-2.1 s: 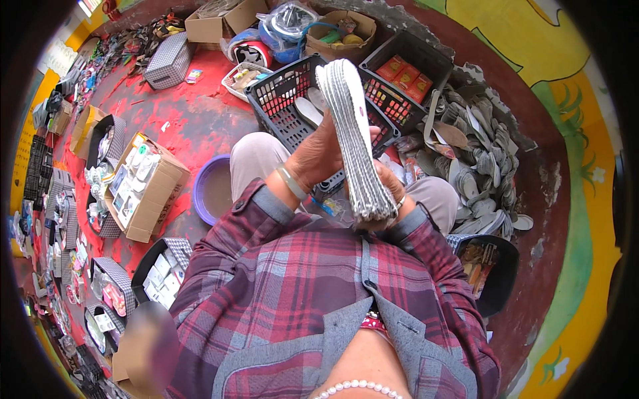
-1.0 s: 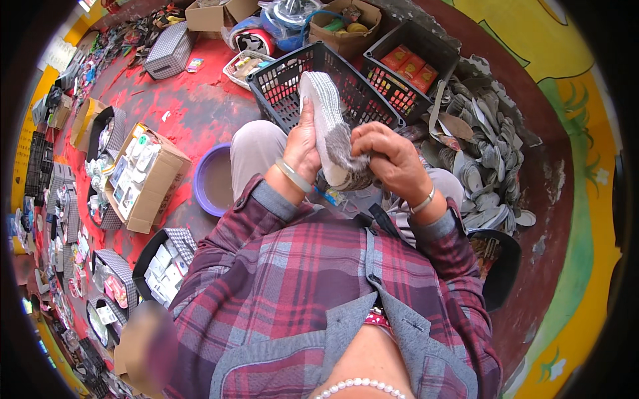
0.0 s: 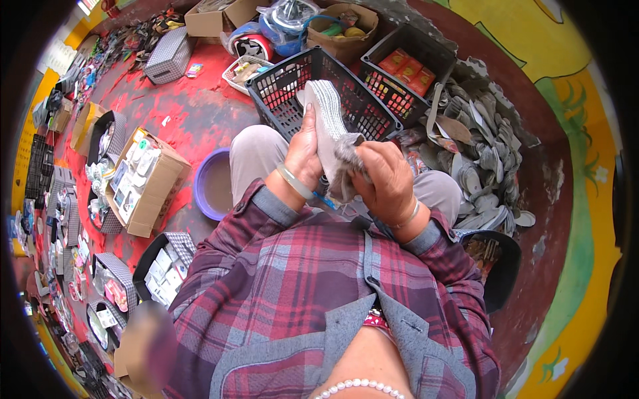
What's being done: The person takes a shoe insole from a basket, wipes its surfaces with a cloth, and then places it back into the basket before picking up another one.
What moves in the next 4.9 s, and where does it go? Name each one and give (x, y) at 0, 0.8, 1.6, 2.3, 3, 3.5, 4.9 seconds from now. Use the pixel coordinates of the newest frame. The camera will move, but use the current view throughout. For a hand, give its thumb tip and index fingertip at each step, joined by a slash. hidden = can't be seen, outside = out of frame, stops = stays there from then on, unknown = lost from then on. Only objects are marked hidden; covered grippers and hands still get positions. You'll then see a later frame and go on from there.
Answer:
stack of white insoles: (329, 132) (337, 139) (349, 152) (311, 120) (318, 126) (331, 126) (370, 149)
grey cloth: (347, 165) (336, 187) (368, 85) (362, 189) (353, 183) (371, 137) (381, 126)
left hand: (308, 105)/(336, 105) (322, 106)/(348, 117) (338, 114)/(361, 121) (280, 91)/(303, 89) (288, 99)/(312, 97) (311, 98)/(336, 99) (363, 165)/(365, 135)
right hand: (352, 169)/(356, 147) (353, 196)/(340, 186) (377, 93)/(369, 75) (384, 193)/(364, 182) (371, 194)/(361, 191) (380, 159)/(379, 123) (403, 144)/(389, 123)

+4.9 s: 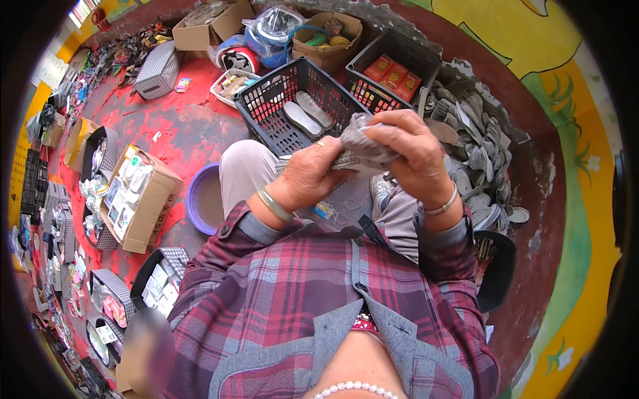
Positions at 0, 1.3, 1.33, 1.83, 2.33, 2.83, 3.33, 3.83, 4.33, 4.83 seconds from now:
stack of white insoles: (354, 160) (310, 150) (310, 150) (324, 146) (329, 149) (326, 149) (338, 150) (340, 153) (333, 151) (326, 150)
grey cloth: (363, 138) (361, 218) (359, 218) (361, 220) (372, 214) (371, 217) (373, 218) (373, 217) (376, 220) (370, 219)
left hand: (348, 175)/(349, 146) (288, 117)/(317, 121) (289, 118)/(319, 122) (309, 122)/(328, 125) (309, 130)/(335, 133) (327, 144)/(337, 139) (317, 136)/(339, 136) (311, 133)/(344, 134) (321, 141)/(341, 141) (326, 148)/(341, 141)
right hand: (386, 154)/(370, 134) (332, 182)/(315, 177) (329, 187)/(310, 180) (322, 189)/(318, 181) (346, 173)/(330, 174) (331, 190)/(332, 185) (351, 186)/(333, 174) (360, 188)/(336, 174) (350, 180)/(335, 178) (332, 189)/(332, 188)

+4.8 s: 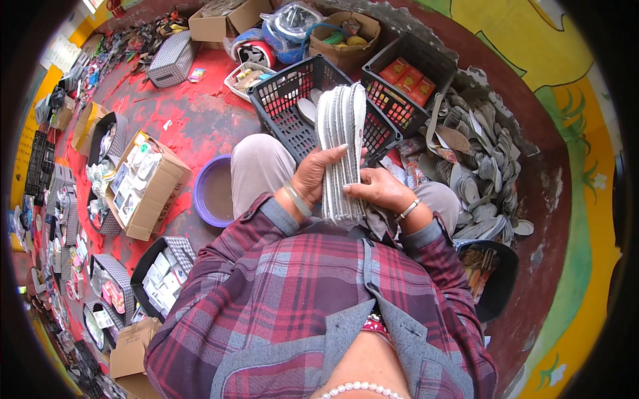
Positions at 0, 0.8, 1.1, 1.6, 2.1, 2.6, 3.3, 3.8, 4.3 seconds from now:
stack of white insoles: (341, 150) (345, 151) (343, 149) (326, 150) (344, 175) (349, 162) stops
grey cloth: (380, 221) (386, 224) (375, 222) (416, 135) (348, 159) (396, 97) (424, 123) (406, 127) (405, 132)
left hand: (342, 147)/(356, 142) (327, 143)/(351, 144) (352, 156)/(359, 139) (324, 137)/(349, 137) (337, 145)/(366, 157) (358, 160)/(370, 162) (354, 175)/(364, 146) (358, 173)/(366, 152) (351, 162)/(362, 157)
right hand: (345, 189)/(344, 188) (361, 187)/(348, 183) (339, 194)/(352, 188) (439, 131)/(425, 122) (363, 158)/(355, 149) (404, 95)/(403, 84) (448, 84)/(422, 91) (423, 89)/(411, 90) (414, 94)/(406, 97)

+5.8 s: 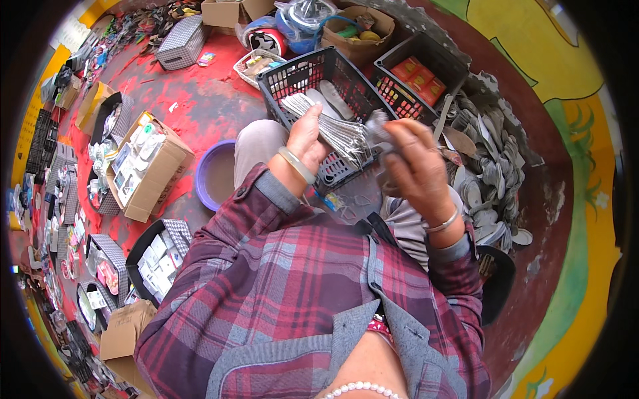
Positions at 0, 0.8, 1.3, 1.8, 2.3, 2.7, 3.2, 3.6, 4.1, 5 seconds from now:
stack of white insoles: (327, 128) (327, 122) (317, 115) (330, 113) (356, 116) (329, 104) (329, 129) (327, 113) (304, 122) (307, 118)
grey cloth: (379, 138) (427, 159) (373, 154) (373, 207) (372, 198) hidden hidden hidden hidden hidden
left hand: (319, 103)/(335, 103) (313, 96)/(327, 94) (298, 89)/(316, 90) (321, 98)/(355, 90) (352, 117)/(324, 100) (353, 125)/(354, 114) (342, 142)/(337, 138) (324, 115)/(325, 112) (298, 120)/(297, 119) (316, 123)/(290, 119)
right hand: (394, 153)/(391, 129) (435, 161)/(434, 150) (365, 181)/(356, 169) (363, 155)/(346, 150) (362, 159)/(376, 144) (351, 164)/(365, 146) (354, 166)/(360, 161) (358, 165)/(366, 152) (384, 165)/(386, 150) (381, 166)/(383, 154)

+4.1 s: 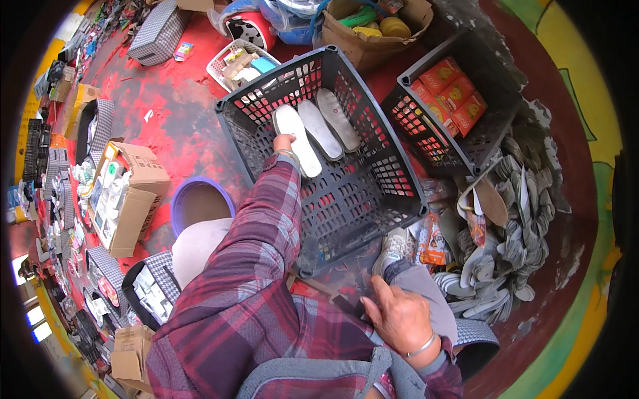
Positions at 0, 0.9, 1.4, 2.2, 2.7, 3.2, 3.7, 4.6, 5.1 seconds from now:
grey cloth: hidden hidden hidden hidden hidden hidden (425, 323) (466, 242) (457, 253)
stack of white insoles: hidden hidden hidden hidden hidden hidden hidden (480, 244) (484, 259)
left hand: (289, 135)/(289, 132) (310, 143)/(278, 136) (298, 140)/(272, 137) (301, 141)/(275, 135) (292, 136)/(277, 133) (303, 139)/(267, 137) (366, 141)/(358, 150) (353, 184)/(354, 188) (361, 188)/(359, 191)
right hand: (368, 303)/(377, 280) (368, 291)/(376, 270) (366, 292)/(374, 269) (368, 295)/(377, 273) (368, 295)/(377, 273) (368, 291)/(376, 278) (441, 297)/(441, 280) (479, 248)/(479, 241) (475, 255)/(475, 244)

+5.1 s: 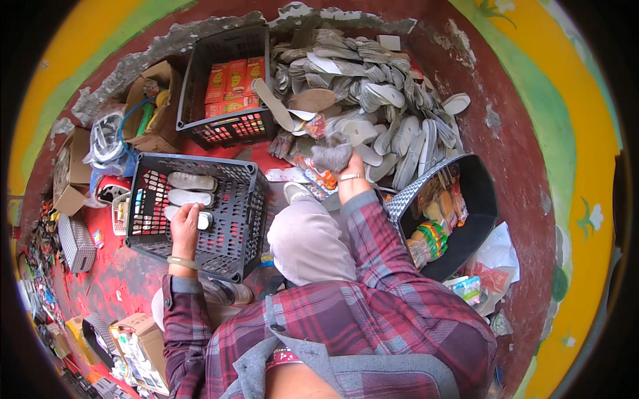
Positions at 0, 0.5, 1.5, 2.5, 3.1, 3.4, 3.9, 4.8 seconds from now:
grey cloth: (330, 156) (251, 230) (204, 210) hidden (241, 203) (238, 208) (224, 213) (283, 150)
stack of white insoles: (354, 132) (169, 166) (182, 228) (208, 236) (211, 230) (200, 239) (201, 237) (192, 245)
left hand: (196, 205)/(201, 207) (150, 210)/(166, 185) (182, 226)/(189, 209) (214, 235)/(204, 226) (211, 238)/(203, 225) (202, 234)/(204, 220) (204, 232)/(206, 219) (189, 253)/(200, 225)
right hand: (344, 139)/(334, 134) (222, 209)/(207, 184) (185, 191)/(184, 189) (200, 191)/(202, 186) (217, 181)/(223, 177) (213, 187)/(211, 177) (207, 192)/(210, 188) (268, 111)/(272, 111)

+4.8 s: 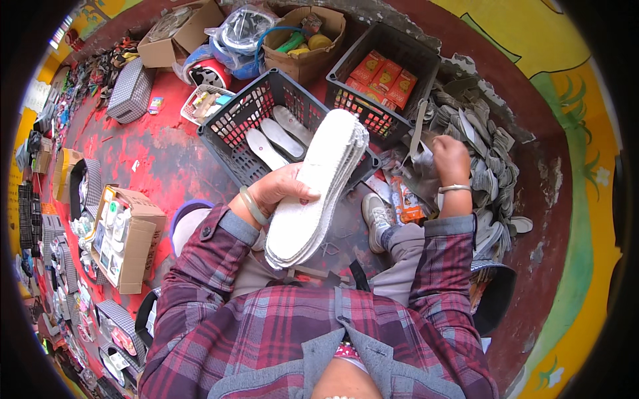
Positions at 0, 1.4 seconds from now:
grey cloth: (424, 175) (375, 138)
stack of white insoles: (316, 190) (309, 159)
left hand: (314, 195)/(331, 178) (313, 147)/(320, 144)
right hand: (438, 139)/(437, 140) (381, 116)/(381, 116)

